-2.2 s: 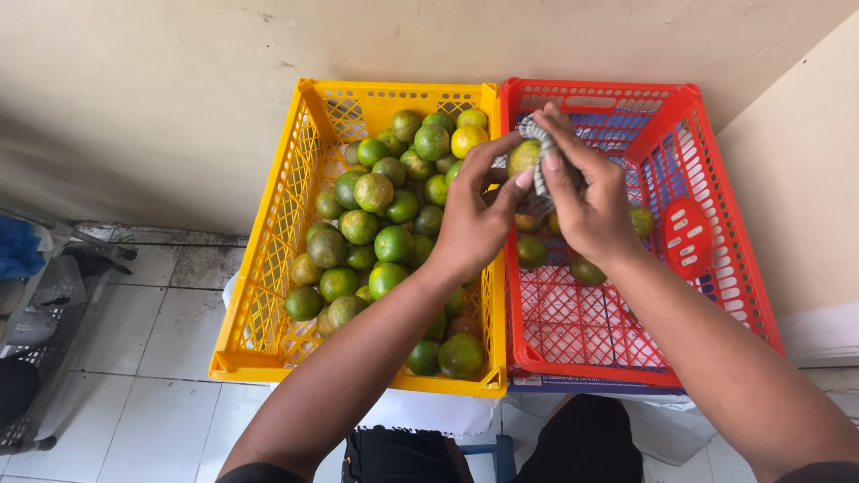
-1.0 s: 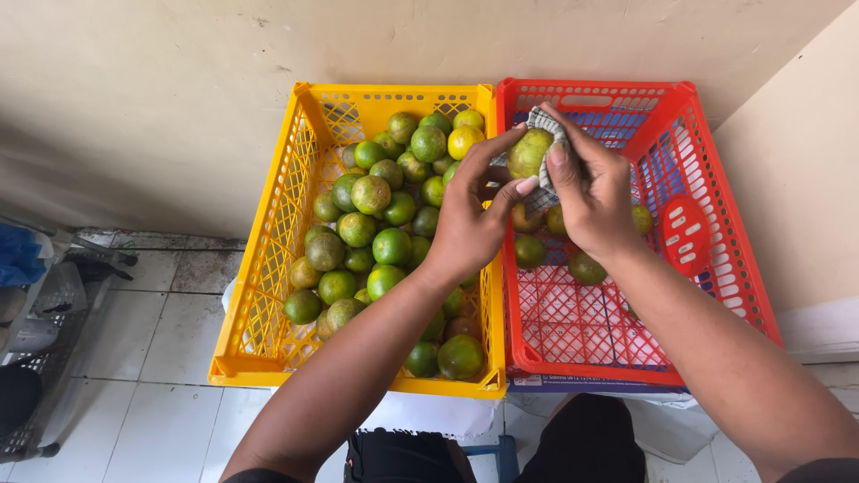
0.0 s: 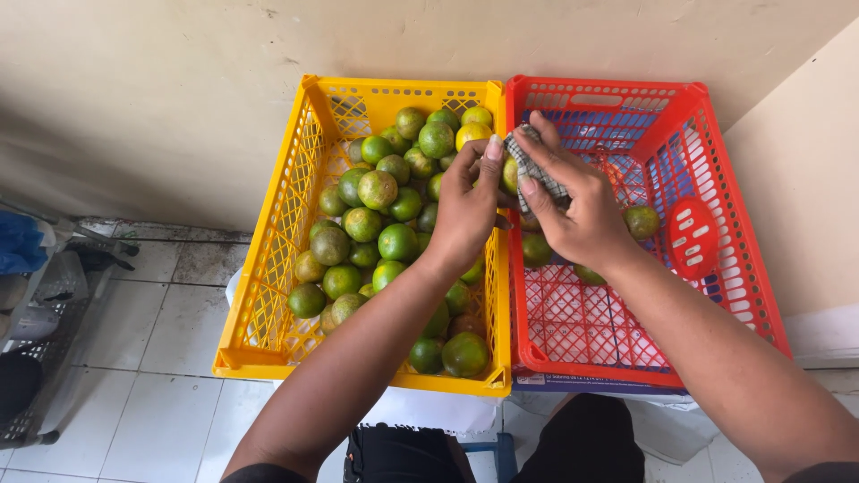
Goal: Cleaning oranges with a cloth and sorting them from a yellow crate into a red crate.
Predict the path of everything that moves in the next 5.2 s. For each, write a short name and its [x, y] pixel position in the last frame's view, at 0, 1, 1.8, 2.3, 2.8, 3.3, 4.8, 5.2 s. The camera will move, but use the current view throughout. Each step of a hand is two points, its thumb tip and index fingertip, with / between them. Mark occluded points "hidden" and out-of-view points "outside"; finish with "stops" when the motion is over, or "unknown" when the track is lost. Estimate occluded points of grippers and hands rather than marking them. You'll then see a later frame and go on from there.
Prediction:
checkered cloth: [534, 164] [540, 174] [534, 166] [541, 161] [549, 186] [548, 183] stops
yellow-green orange: [514, 172] [524, 159] [510, 163] [517, 154] [537, 169] [538, 167] [524, 156] [525, 159]
left hand: [491, 146]/[510, 151] [518, 159]/[507, 147] [514, 155]/[510, 152] [511, 158]/[503, 129] [539, 175]/[525, 144] [543, 181]/[531, 133] [502, 153]/[511, 129] [525, 163]/[525, 135]
right hand: [526, 179]/[516, 130] [557, 166]/[542, 118] [524, 182]/[516, 130] [542, 166]/[536, 107] [578, 152]/[543, 115] [571, 150]/[547, 112] [555, 152]/[542, 106] [547, 158]/[539, 115]

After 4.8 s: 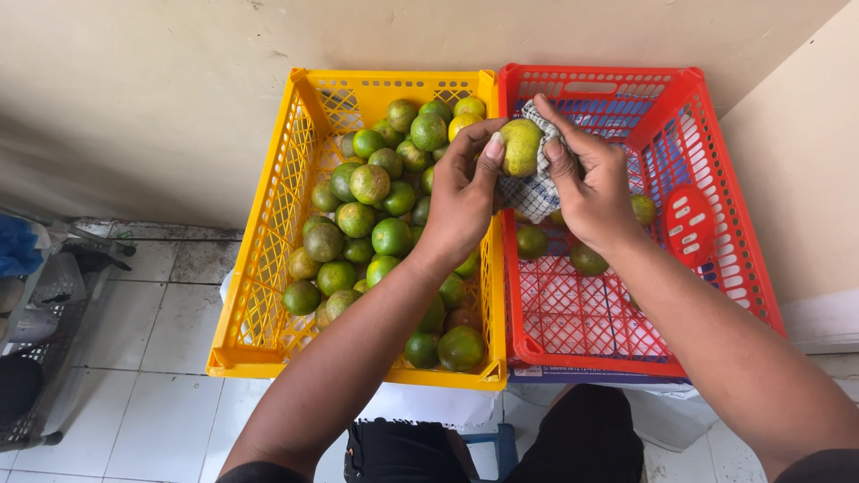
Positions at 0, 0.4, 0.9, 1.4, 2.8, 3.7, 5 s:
checkered cloth: [536, 172] [539, 168] [538, 174] [537, 158] [541, 154] [540, 164] [550, 156]
left hand: [497, 143]/[506, 119] [521, 153]/[520, 124] [518, 152]/[520, 122] [512, 150]/[518, 133] [494, 135]/[521, 149] [537, 170]/[526, 115] [521, 183]/[532, 126]
right hand: [551, 141]/[537, 94] [543, 148]/[534, 103] [554, 143]/[533, 104] [534, 157]/[524, 107] [539, 146]/[522, 120] [557, 144]/[531, 115] [601, 122]/[584, 129]

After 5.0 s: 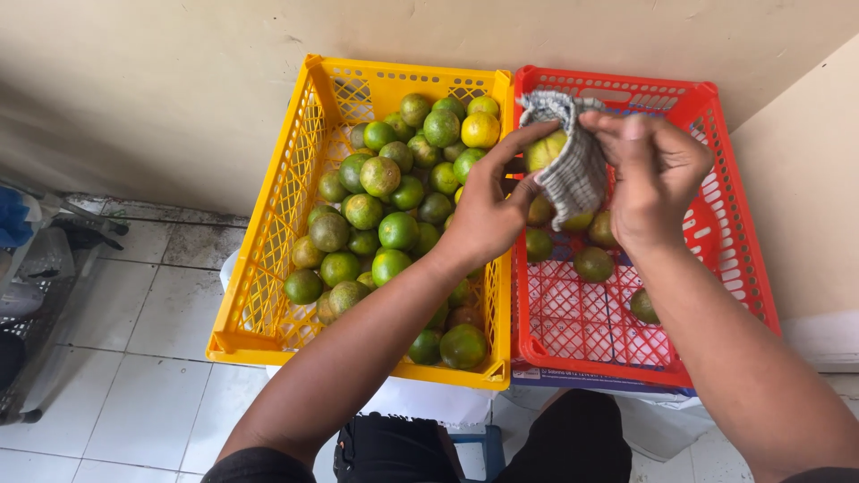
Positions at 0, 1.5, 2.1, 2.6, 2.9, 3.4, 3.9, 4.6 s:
checkered cloth: [572, 158] [557, 144] [551, 147] [560, 159] [567, 156] [574, 154] [580, 159] [555, 148]
yellow-green orange: [545, 150] [537, 140] [528, 144] [538, 143] [546, 147] [551, 150] [557, 155] [523, 141]
left hand: [539, 184]/[555, 128] [533, 147]/[535, 109] [504, 134]/[524, 116] [518, 143]/[522, 122] [531, 147]/[534, 125] [537, 151]/[538, 126] [557, 160]/[555, 122] [525, 147]/[511, 124]
right hand: [626, 127]/[608, 133] [554, 166]/[557, 116] [545, 172]/[547, 126] [559, 157]/[561, 106] [584, 140]/[569, 111] [592, 135]/[573, 108] [606, 135]/[564, 114] [557, 188]/[566, 127]

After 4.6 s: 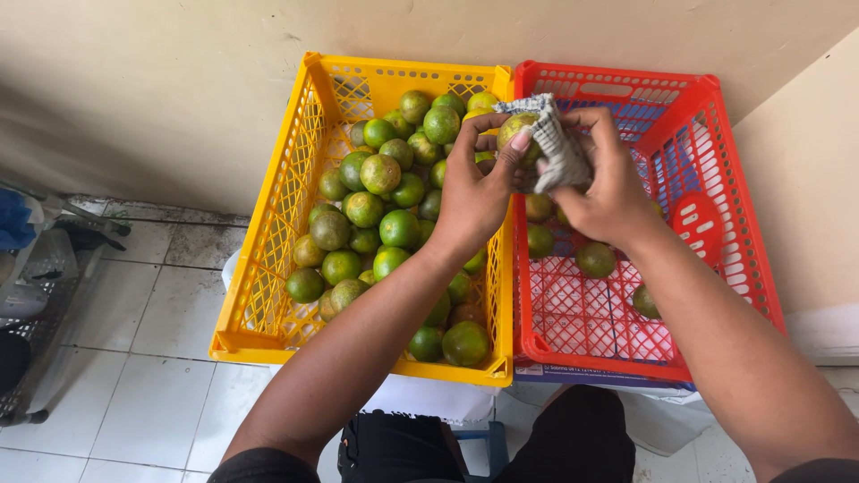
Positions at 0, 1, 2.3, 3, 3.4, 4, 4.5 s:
checkered cloth: [553, 145] [546, 147] [567, 171] [550, 160] [557, 169] [526, 160] [542, 180]
yellow-green orange: [521, 138] [531, 155] [548, 151] [532, 149] [540, 143] [505, 134] [529, 144]
left hand: [522, 144]/[508, 121] [509, 133]/[522, 129] [547, 160]/[537, 122] [513, 140]/[521, 132] [545, 157]/[535, 116] [487, 137]/[494, 114] [514, 139]/[514, 139]
right hand: [556, 185]/[563, 124] [562, 152]/[543, 120] [593, 145]/[562, 126] [540, 166]/[549, 109] [577, 142]/[547, 161] [538, 164]/[533, 115] [529, 170]/[536, 115]

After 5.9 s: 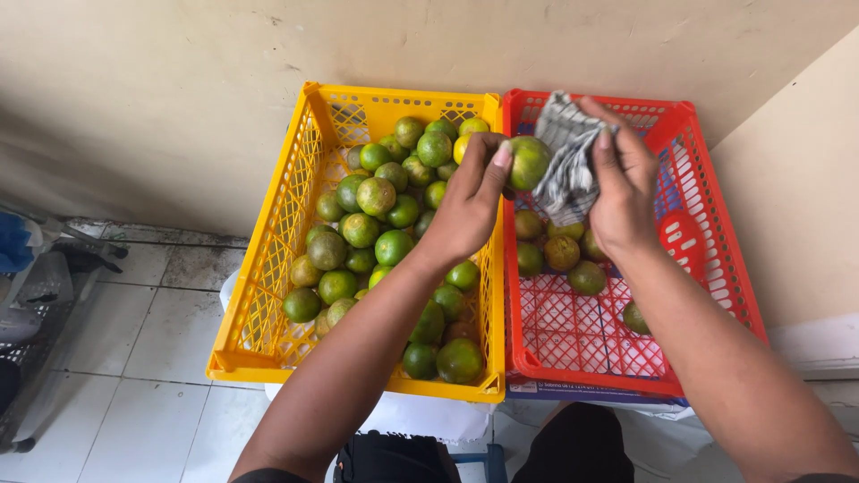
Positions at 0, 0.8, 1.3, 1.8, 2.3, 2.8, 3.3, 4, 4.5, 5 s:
checkered cloth: [568, 161] [526, 182] [525, 183] [546, 179] [534, 186] [534, 182] [535, 193] [551, 195] [541, 195] [553, 186]
left hand: [503, 147]/[516, 147] [499, 165]/[511, 150] [503, 165]/[514, 149] [520, 172]/[523, 132] [508, 157]/[514, 142] [491, 159]/[509, 142] [493, 154]/[526, 161] [505, 160]/[527, 163] [518, 165]/[525, 136] [538, 184]/[531, 137]
right hand: [601, 135]/[583, 100] [530, 190]/[527, 141] [528, 192]/[511, 159] [541, 187]/[552, 136] [531, 187]/[535, 141] [521, 193]/[521, 151] [522, 199]/[528, 143] [556, 171]/[546, 138] [525, 185]/[532, 137] [555, 180]/[558, 132]

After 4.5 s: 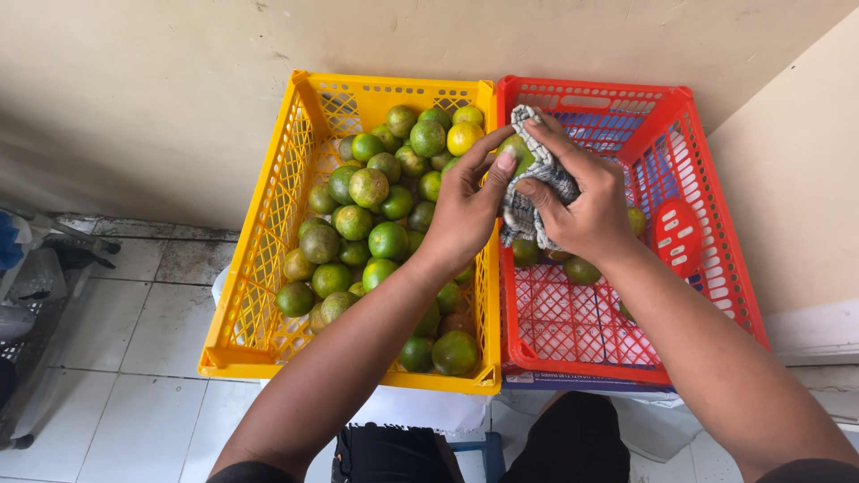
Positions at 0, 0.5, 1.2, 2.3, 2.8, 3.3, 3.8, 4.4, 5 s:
checkered cloth: [534, 185] [546, 175] [554, 191] [540, 194] [535, 199] [544, 195] [535, 190] [543, 197] [536, 192]
green orange: [517, 156] [529, 153] [532, 164] [528, 149] [528, 162] [529, 161] [524, 159] [534, 163] [527, 157]
left hand: [510, 154]/[517, 124] [532, 174]/[524, 125] [535, 176]/[542, 131] [521, 160]/[516, 125] [517, 158]/[518, 128] [530, 174]/[532, 131] [523, 169]/[522, 132] [538, 175]/[537, 133] [519, 162]/[514, 142]
right hand: [518, 175]/[524, 125] [549, 169]/[551, 120] [570, 145]/[538, 128] [541, 159]/[544, 109] [551, 163]/[535, 120] [565, 152]/[534, 119] [547, 163]/[533, 121] [570, 146]/[533, 111] [545, 164]/[539, 119]

